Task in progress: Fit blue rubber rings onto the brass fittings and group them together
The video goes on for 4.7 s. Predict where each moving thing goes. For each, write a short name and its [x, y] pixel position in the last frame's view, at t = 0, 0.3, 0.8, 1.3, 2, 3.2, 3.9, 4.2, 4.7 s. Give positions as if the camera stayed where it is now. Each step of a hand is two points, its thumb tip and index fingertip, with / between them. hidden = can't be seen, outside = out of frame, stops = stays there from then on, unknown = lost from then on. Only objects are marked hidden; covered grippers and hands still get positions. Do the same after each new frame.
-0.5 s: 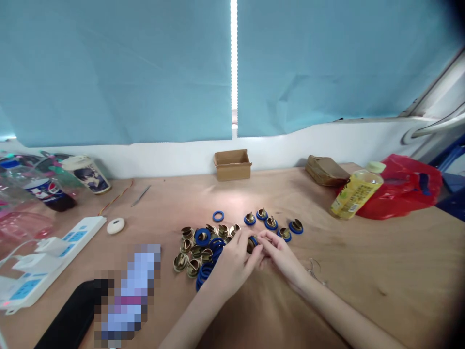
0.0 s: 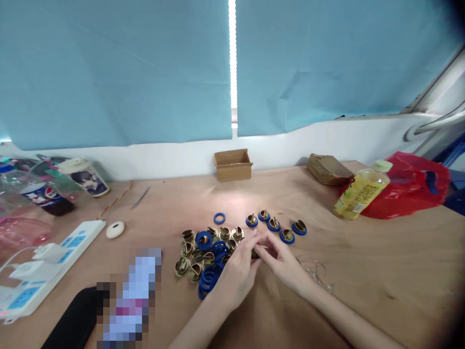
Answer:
brass fitting with blue ring: [255, 253] [255, 253] [269, 226] [287, 210] [282, 215] stops
brass fitting: [245, 244] [245, 244] [245, 244] [245, 244] [245, 244] [252, 244] [206, 211] [213, 212] [235, 224]
blue rubber ring: [219, 218] [219, 218] [219, 218] [219, 218] [219, 218] [219, 218] [220, 218] [227, 218] [248, 219]
left hand: [255, 258]/[261, 236] [259, 258]/[262, 236] [259, 259]/[263, 241] [275, 283]/[277, 283] [276, 289]/[277, 294] [255, 252]/[253, 234] [209, 217]/[197, 207] [211, 217]/[206, 210] [230, 224]/[232, 218]
right hand: [255, 245]/[253, 246] [256, 244]/[256, 247] [272, 225]/[266, 219] [284, 209]/[282, 209] [280, 215]/[276, 211] [267, 233]/[262, 237] [225, 223]/[219, 223] [224, 217]/[224, 216] [252, 208]/[252, 218]

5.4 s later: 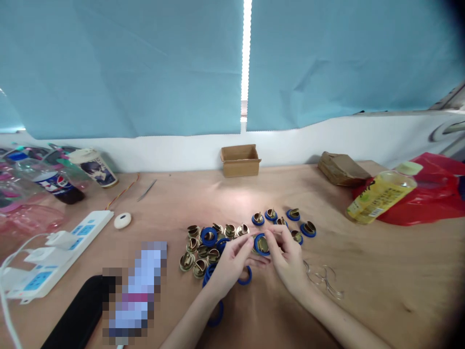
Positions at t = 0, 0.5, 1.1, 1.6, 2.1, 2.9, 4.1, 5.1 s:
brass fitting: [263, 244] [257, 240] [255, 240] [257, 248] [254, 245] [254, 236] stops
blue rubber ring: [262, 244] [257, 239] [254, 236] [255, 245] [253, 243] [253, 234] stops
left hand: [260, 240]/[265, 230] [254, 240]/[260, 226] [249, 239]/[256, 226] [252, 241]/[261, 236] [249, 240]/[258, 235] [250, 235]/[253, 233] [254, 238]/[252, 228] [255, 240]/[254, 231]
right hand: [266, 234]/[264, 237] [271, 240]/[256, 230] [264, 237]/[255, 230] [260, 239]/[259, 234] [259, 237]/[260, 234] [259, 231]/[258, 231] [257, 237]/[259, 240] [260, 237]/[262, 241]

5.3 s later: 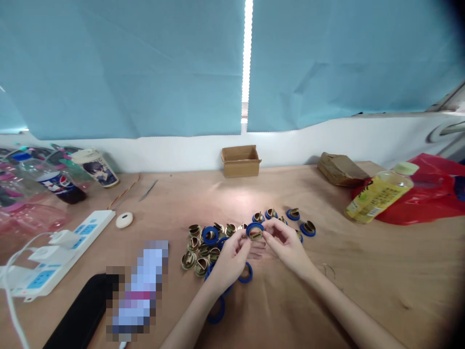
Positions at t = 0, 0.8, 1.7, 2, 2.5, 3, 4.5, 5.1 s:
brass fitting: [255, 233] [256, 238] [256, 239] [249, 233] [250, 235] [252, 238] [254, 240] [260, 249]
blue rubber ring: [255, 231] [255, 234] [255, 234] [248, 235] [249, 237] [252, 240] [253, 240] [258, 249]
left hand: [257, 239]/[261, 233] [247, 238]/[252, 233] [249, 237]/[253, 234] [254, 240]/[249, 228] [257, 243]/[246, 228] [259, 246]/[250, 231] [262, 251]/[251, 231] [261, 255]/[264, 241]
right hand: [263, 233]/[262, 234] [265, 237]/[257, 230] [266, 240]/[255, 233] [260, 242]/[250, 235] [313, 232]/[312, 233] [304, 257]/[306, 262] [272, 233]/[274, 243] [265, 240]/[271, 254]

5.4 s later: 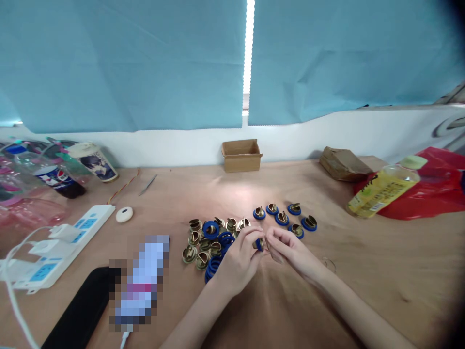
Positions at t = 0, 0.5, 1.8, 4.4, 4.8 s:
left hand: [261, 249]/[266, 236] [261, 249]/[267, 237] [259, 250]/[267, 241] [262, 239]/[263, 234] [254, 230]/[258, 236]

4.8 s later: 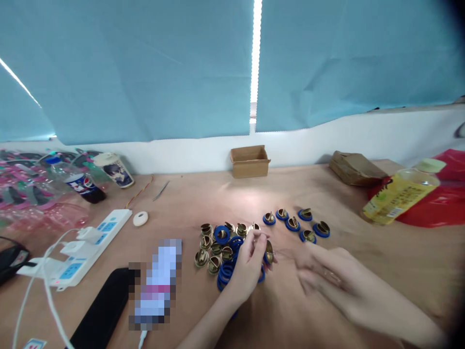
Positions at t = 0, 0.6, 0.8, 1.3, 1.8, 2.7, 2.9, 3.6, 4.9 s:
brass fitting: [268, 254] [263, 238] [263, 233] [272, 238] [279, 251] [271, 244] [275, 244] [327, 213] [339, 224]
blue rubber ring: [267, 254] [267, 238] [265, 233] [269, 238] [283, 252] [269, 244] [273, 246] [327, 215] [339, 226]
left hand: [266, 234]/[269, 240] [271, 246]/[267, 234] [269, 244]/[261, 223] [272, 250]/[273, 229] [286, 268]/[282, 248] [269, 258]/[274, 235] [272, 259]/[277, 236] [298, 287]/[304, 281] [292, 283]/[299, 281]
right hand: [314, 275]/[310, 273] [277, 246]/[266, 231] [279, 249]/[268, 231] [283, 249]/[274, 244] [279, 246]/[278, 243] [276, 248]/[274, 249] [279, 249]/[273, 245] [332, 209]/[332, 212] [277, 247]/[268, 242]

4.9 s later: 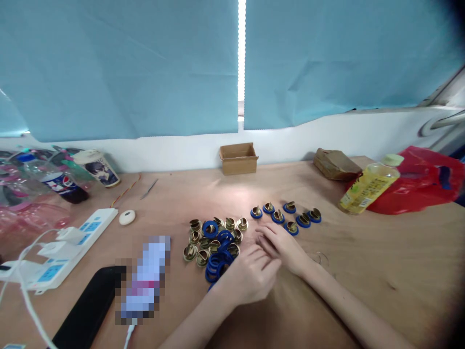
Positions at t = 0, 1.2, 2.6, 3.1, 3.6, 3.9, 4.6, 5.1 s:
brass fitting: [242, 224] [241, 223] [256, 231] [253, 228] [254, 227] [244, 220] [247, 223] [248, 223]
blue rubber ring: hidden [244, 262] [254, 230] [252, 228] [253, 227] [243, 220] [246, 223] [248, 223]
left hand: [273, 270]/[281, 268] [241, 225]/[241, 218] [252, 236]/[249, 217] [250, 230]/[245, 213] [251, 228]/[247, 216] [242, 223]/[237, 214] [245, 224]/[239, 217] [246, 226]/[240, 218]
right hand: [262, 239]/[253, 235] [244, 273]/[242, 265] [259, 242]/[253, 223] [264, 237]/[259, 218] [260, 230]/[254, 239] [249, 265]/[245, 273] [237, 274]/[238, 282] [236, 276]/[236, 283]

